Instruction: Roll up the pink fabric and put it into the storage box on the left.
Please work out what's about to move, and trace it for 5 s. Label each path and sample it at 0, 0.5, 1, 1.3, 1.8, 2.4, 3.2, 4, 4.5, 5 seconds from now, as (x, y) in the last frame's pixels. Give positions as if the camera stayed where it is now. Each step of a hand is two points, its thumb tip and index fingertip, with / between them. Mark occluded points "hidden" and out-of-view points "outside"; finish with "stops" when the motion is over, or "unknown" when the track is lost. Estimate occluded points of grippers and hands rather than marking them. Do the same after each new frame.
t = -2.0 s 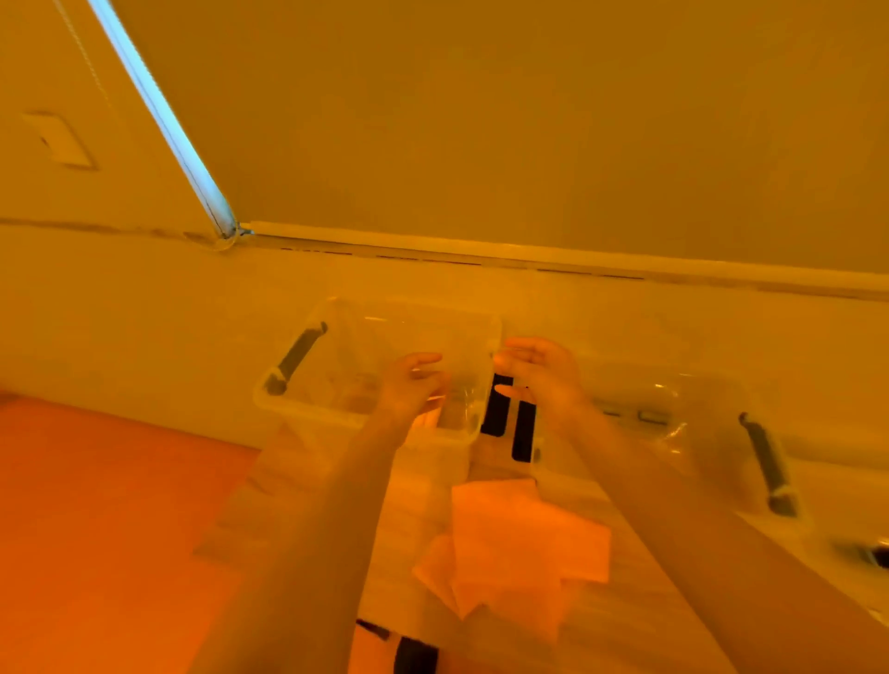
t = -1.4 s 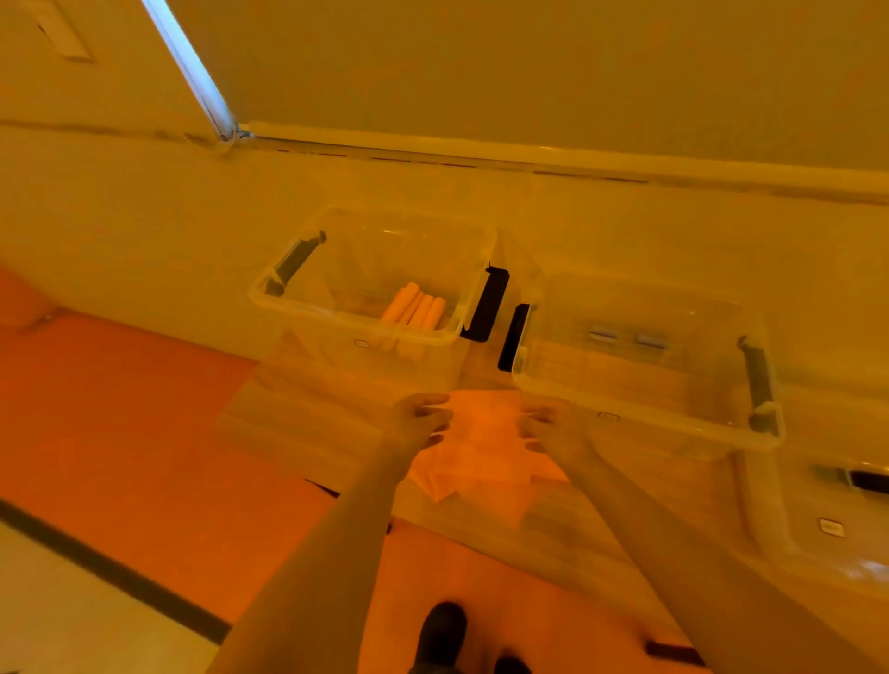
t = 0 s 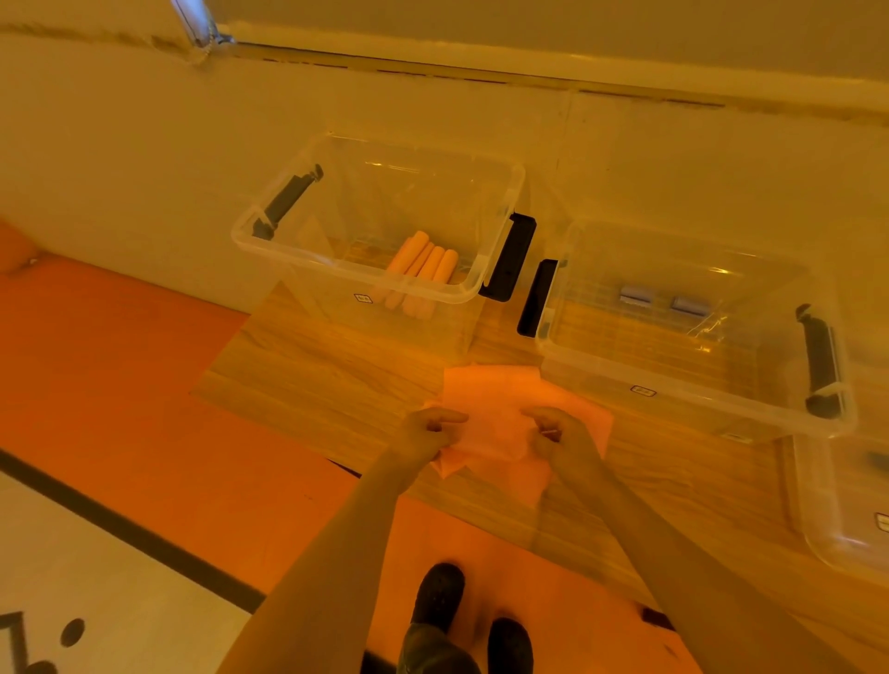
pink fabric strip: (496, 424) (495, 432) (517, 424) (512, 408) (495, 363) (453, 352) (452, 341) (445, 365) (448, 368) (450, 375)
left hand: (453, 434)/(467, 417) (446, 419)/(463, 403) (437, 282)/(453, 260) (416, 99)/(436, 49) (373, 53)/outside (410, 214)/(421, 203) (403, 218)/(416, 211) (402, 310)/(407, 297) (403, 327)/(411, 317) (393, 364)/(397, 349)
right hand: (529, 434)/(521, 405) (525, 429)/(519, 405) (542, 306)/(543, 269) (597, 120)/(599, 58) (587, 106)/outside (505, 256)/(497, 218) (511, 235)/(521, 223) (493, 348)/(493, 322) (487, 361)/(489, 335) (498, 366)/(496, 350)

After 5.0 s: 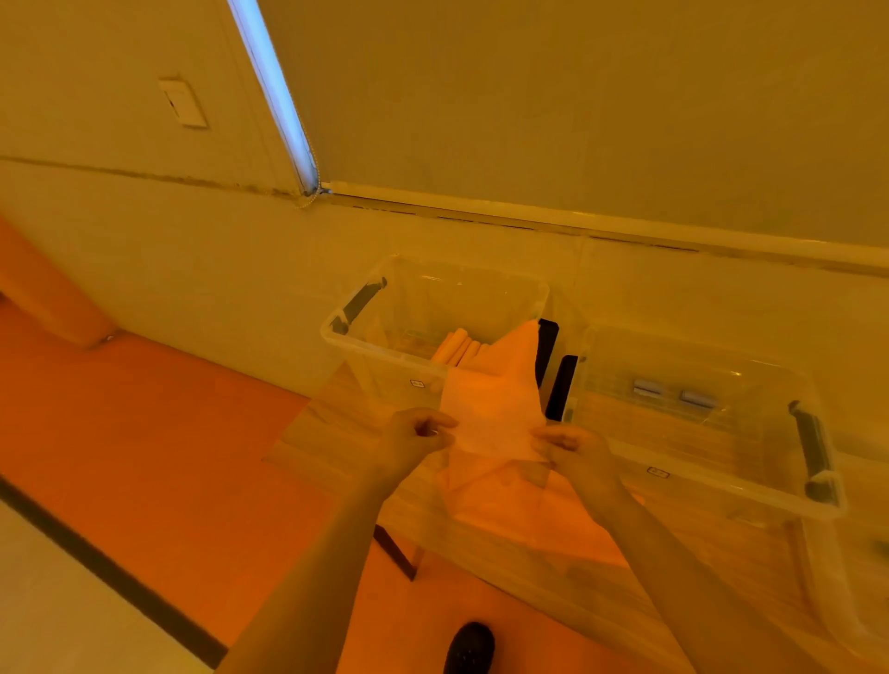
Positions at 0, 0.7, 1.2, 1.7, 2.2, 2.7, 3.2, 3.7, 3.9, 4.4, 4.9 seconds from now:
pink fabric strip: (497, 447) (526, 480) (604, 471) (599, 491) (538, 458) (534, 456) (542, 455) stops
left hand: (451, 438)/(454, 426) (490, 360)/(496, 351) (533, 277)/(539, 276) (521, 335)/(528, 340) (482, 327)/(484, 336) (477, 340)/(482, 342) (485, 341)/(491, 337) (493, 347)/(497, 341) (493, 343)/(493, 340) (490, 337)/(499, 329) (487, 346)/(495, 339)
right hand: (534, 443)/(532, 430) (607, 360)/(603, 348) (702, 278)/(698, 271) (691, 337)/(678, 329) (611, 344)/(599, 338) (586, 349)/(574, 342) (598, 351)/(584, 345) (598, 354)/(585, 347) (604, 351)/(589, 343) (609, 345)/(596, 337) (605, 348)/(591, 343)

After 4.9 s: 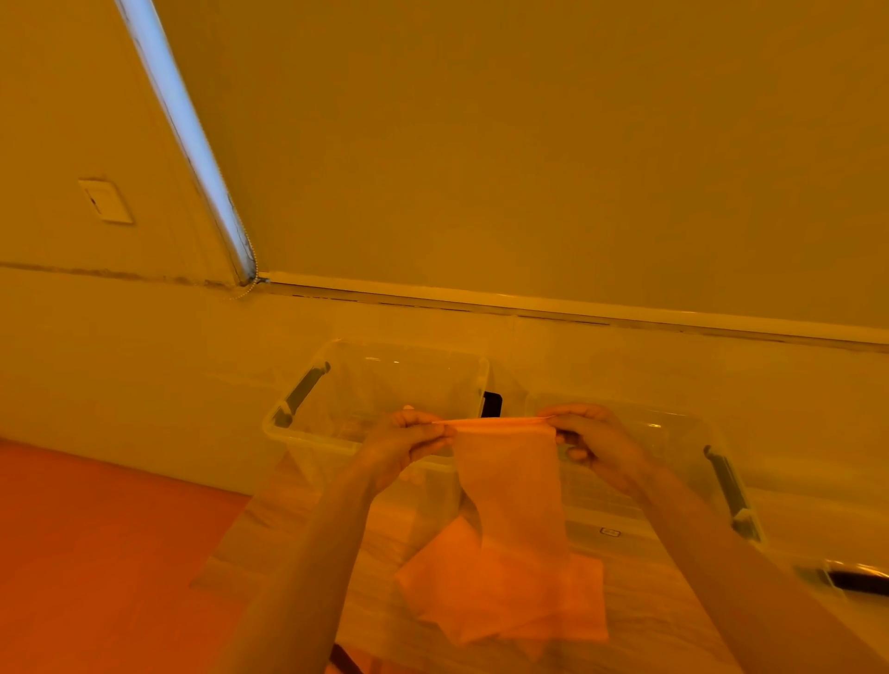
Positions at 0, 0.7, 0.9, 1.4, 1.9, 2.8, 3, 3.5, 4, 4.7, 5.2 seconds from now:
pink fabric strip: (511, 536) (507, 525) (504, 525) (506, 533) (490, 530) (491, 536) (494, 529) (510, 532) (515, 517) (500, 525) (514, 527)
left hand: (441, 430)/(449, 423) (449, 415)/(458, 409) (450, 416)/(461, 406) (447, 425)/(454, 413) (449, 413)/(459, 404) (448, 423)/(453, 420) (449, 414)/(459, 407) (457, 421)/(463, 414) (465, 402)/(475, 394) (462, 411)/(465, 413) (464, 409)/(471, 399)
right hand: (549, 423)/(536, 419) (558, 410)/(543, 407) (558, 408)/(545, 405) (550, 421)/(541, 411) (560, 414)/(551, 408) (555, 424)/(544, 424) (561, 411)/(549, 406) (562, 426)/(552, 416) (576, 403)/(566, 399) (567, 419)/(558, 417) (567, 410)/(556, 412)

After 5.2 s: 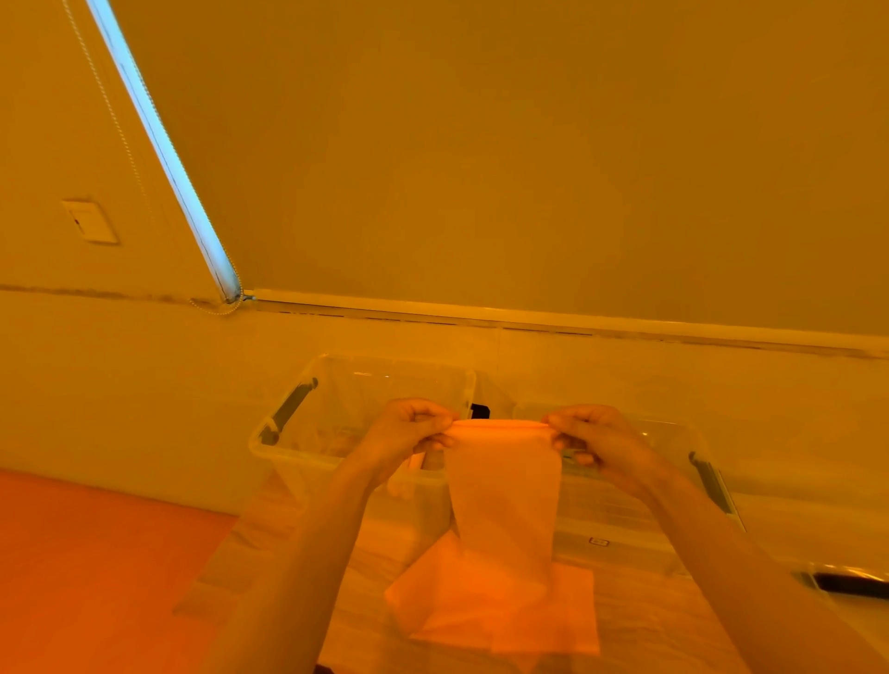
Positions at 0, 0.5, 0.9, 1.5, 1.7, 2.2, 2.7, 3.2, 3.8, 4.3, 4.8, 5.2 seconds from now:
pink fabric strip: (500, 539) (478, 537) (496, 536) (499, 533) (498, 530) (497, 537) (499, 537) (489, 538) (503, 537) stops
left hand: (448, 423)/(455, 412) (448, 427)/(456, 423) (450, 420)/(458, 409) (455, 423)/(465, 419) (451, 411)/(465, 412) (453, 427)/(457, 427) (450, 424)/(458, 415) (450, 428)/(460, 425) (451, 431)/(457, 427) (447, 425)/(461, 423) (448, 435)/(453, 429) (456, 430)/(463, 432)
right hand: (550, 421)/(540, 423) (549, 433)/(539, 427) (550, 424)/(540, 416) (554, 426)/(544, 419) (555, 418)/(545, 416) (548, 430)/(541, 430) (547, 427)/(537, 425) (545, 431)/(535, 429) (550, 438)/(540, 430) (551, 439)/(540, 430) (544, 440)/(537, 426) (553, 430)/(542, 440)

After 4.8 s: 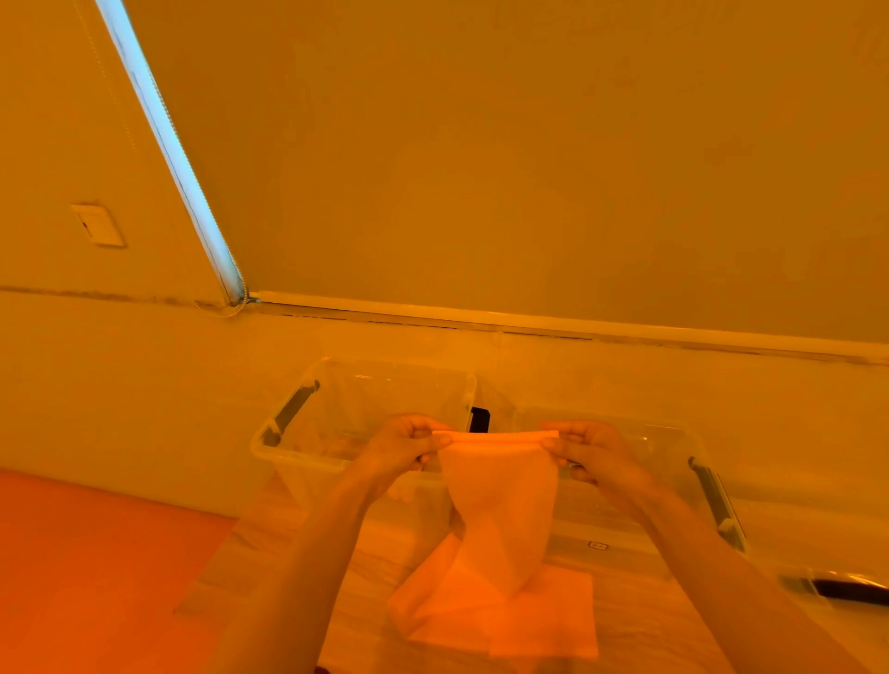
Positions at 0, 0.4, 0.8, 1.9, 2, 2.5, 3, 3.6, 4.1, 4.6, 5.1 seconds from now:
pink fabric strip: (500, 545) (501, 541) (498, 538) (496, 539) (496, 540) (491, 539) (493, 536) (504, 536) (504, 530) stops
left hand: (448, 437)/(453, 431) (456, 432)/(463, 434) (460, 434)/(472, 424) (460, 436)/(477, 428) (462, 430)/(475, 428) (461, 433)/(470, 429) (462, 424)/(477, 420) (471, 431)/(476, 429) (470, 424)/(477, 424) (470, 420)/(483, 408) (475, 420)/(485, 411)
right hand: (544, 442)/(537, 429) (552, 433)/(542, 443) (554, 433)/(540, 428) (553, 439)/(540, 432) (553, 439)/(540, 431) (553, 439)/(542, 438) (555, 437)/(543, 437) (553, 436)/(545, 433) (556, 435)/(549, 429) (558, 429)/(555, 429) (560, 428)/(561, 427)

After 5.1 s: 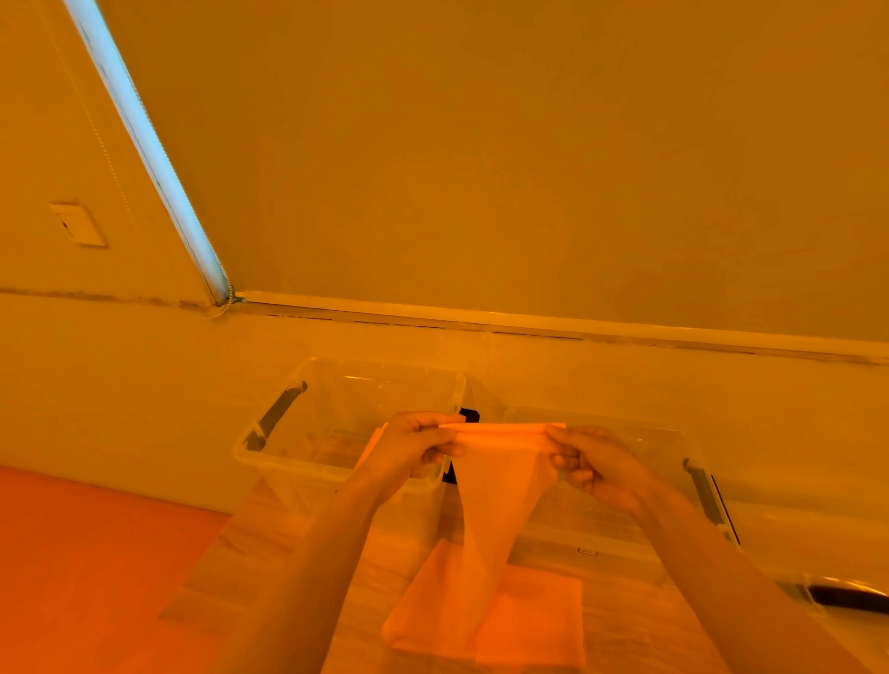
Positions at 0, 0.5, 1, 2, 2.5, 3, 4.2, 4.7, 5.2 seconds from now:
pink fabric strip: (489, 542) (484, 548) (476, 548) (477, 557) (475, 556) (473, 555) (473, 554) (466, 538) (487, 527)
left hand: (454, 428)/(465, 418) (447, 439)/(451, 442) (446, 435)/(455, 426) (443, 445)/(447, 449) (441, 442)/(443, 446) (441, 446)/(458, 433) (449, 441)/(459, 427) (452, 419)/(461, 413) (476, 400)/(483, 385)
right hand: (544, 435)/(544, 434) (541, 442)/(538, 446) (545, 447)/(532, 438) (536, 448)/(530, 453) (539, 454)/(530, 451) (537, 452)/(532, 455) (540, 444)/(531, 437) (543, 431)/(533, 422) (567, 413)/(562, 399)

